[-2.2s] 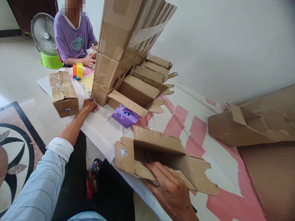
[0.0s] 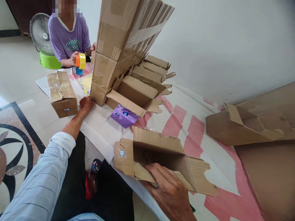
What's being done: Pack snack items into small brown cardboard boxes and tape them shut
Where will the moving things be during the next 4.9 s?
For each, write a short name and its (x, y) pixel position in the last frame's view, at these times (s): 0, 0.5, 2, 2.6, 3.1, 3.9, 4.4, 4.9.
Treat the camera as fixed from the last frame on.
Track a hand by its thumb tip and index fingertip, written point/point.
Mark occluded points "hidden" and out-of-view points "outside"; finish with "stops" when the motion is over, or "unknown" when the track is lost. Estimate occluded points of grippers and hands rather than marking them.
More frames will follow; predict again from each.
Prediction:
right hand: (143, 171)/(143, 171) (144, 171)/(143, 171) (144, 171)/(144, 171) (144, 171)/(144, 171) (146, 171)/(144, 172) (148, 172)/(145, 172) (150, 173)/(145, 173) (146, 171)/(144, 171)

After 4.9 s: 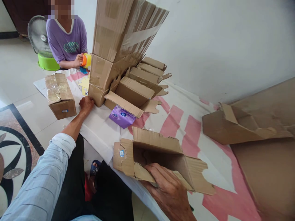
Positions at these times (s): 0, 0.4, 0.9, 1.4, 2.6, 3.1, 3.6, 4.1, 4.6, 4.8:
open brown cardboard box: (157, 161) (158, 162) (161, 163) (164, 163) (166, 164) (164, 164) (166, 164) (166, 164) (164, 162) (164, 162)
left hand: (91, 102)/(92, 102) (91, 102)/(92, 102) (90, 99)/(90, 99) (89, 99)/(89, 99) (90, 100)/(90, 100) (90, 101)/(90, 100) (89, 102)/(89, 102) (85, 94)/(85, 94) stops
right hand: (144, 171)/(142, 171) (147, 172)/(143, 172) (151, 174)/(147, 173) (156, 175)/(150, 174) (155, 175)/(149, 173) (154, 174)/(149, 172) (156, 177)/(149, 173) (157, 177)/(149, 173) (154, 174)/(148, 172) (154, 174)/(148, 172)

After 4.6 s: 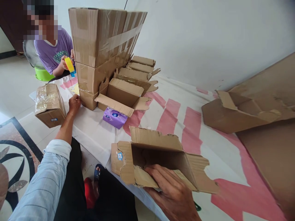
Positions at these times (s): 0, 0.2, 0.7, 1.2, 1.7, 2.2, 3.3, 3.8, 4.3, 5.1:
open brown cardboard box: (158, 161) (158, 160) (158, 162) (161, 161) (161, 164) (164, 167) (171, 175) (178, 184) (176, 177) (176, 176)
left hand: (78, 100)/(80, 100) (79, 100)/(81, 100) (81, 103)/(82, 99) (84, 112)/(85, 103) (123, 157)/(126, 148) (141, 171)/(146, 154) (151, 177)/(160, 165) (156, 183)/(166, 175) (153, 178)/(162, 173) (156, 170)/(150, 171)
right hand: (149, 174)/(143, 173) (149, 175)/(143, 173) (148, 175)/(145, 175) (152, 180)/(152, 183) (152, 181)/(157, 185) (153, 183)/(163, 183) (159, 191)/(165, 174) unknown

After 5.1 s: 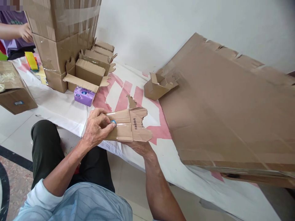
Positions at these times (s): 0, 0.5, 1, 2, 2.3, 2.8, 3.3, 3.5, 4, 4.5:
open brown cardboard box: (124, 125) (123, 125) (123, 125) (120, 124) (120, 123) (108, 121) (110, 123) (108, 124) (107, 120) (113, 135)
left hand: (113, 124)/(109, 126) (110, 122)/(108, 123) (109, 123)/(108, 121) (107, 122)/(102, 119) (108, 122)/(101, 119) (76, 113)/(74, 111) (97, 142)/(96, 139) (95, 146)/(92, 144) (88, 136)/(87, 139) (90, 126)/(92, 122)
right hand: (117, 137)/(120, 120) (118, 137)/(123, 120) (117, 137)/(123, 119) (114, 137)/(123, 120) (114, 136)/(121, 120) (95, 136)/(96, 123) (101, 139)/(102, 132) (107, 147)/(104, 146) (112, 145)/(113, 138) (132, 132)/(131, 132)

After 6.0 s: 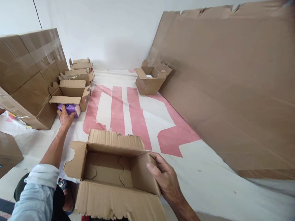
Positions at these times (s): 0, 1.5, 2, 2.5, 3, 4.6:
open brown cardboard box: (115, 172) (106, 175) (64, 114) (67, 108) (62, 119) (55, 122)
green utility knife: hidden hidden (135, 155) (148, 152) (155, 160) (155, 160)
left hand: (75, 112)/(65, 106) (95, 179)/(99, 175) (60, 118)/(62, 118) (61, 112)/(62, 109) (62, 130)/(67, 116) unknown
right hand: (144, 160)/(142, 156) (132, 159)/(132, 153) (137, 160)/(137, 154) (152, 159)/(151, 155) (156, 165)/(158, 159) (157, 166)/(160, 159)

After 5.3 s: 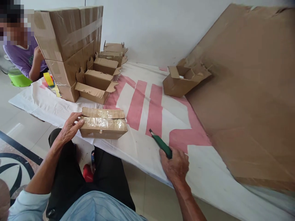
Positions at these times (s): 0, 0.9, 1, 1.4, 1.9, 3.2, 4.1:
taped brown cardboard box: (103, 123) (107, 123) (108, 123) (111, 125) (110, 125) (109, 126) (106, 129)
green utility knife: (161, 144) (162, 143) (160, 144) (163, 147) (163, 147) (122, 118) (111, 117)
left hand: (82, 119)/(84, 115) (89, 117)/(89, 115) (90, 118)/(91, 116) (92, 120)/(94, 118) (93, 121)/(95, 117) (93, 126)/(96, 117) (95, 126)/(97, 118)
right hand: (161, 150)/(165, 148) (163, 148)/(166, 144) (158, 145)/(159, 143) (107, 134)/(104, 136) (125, 137)/(122, 137) (134, 119)/(131, 123) (120, 114)/(123, 119)

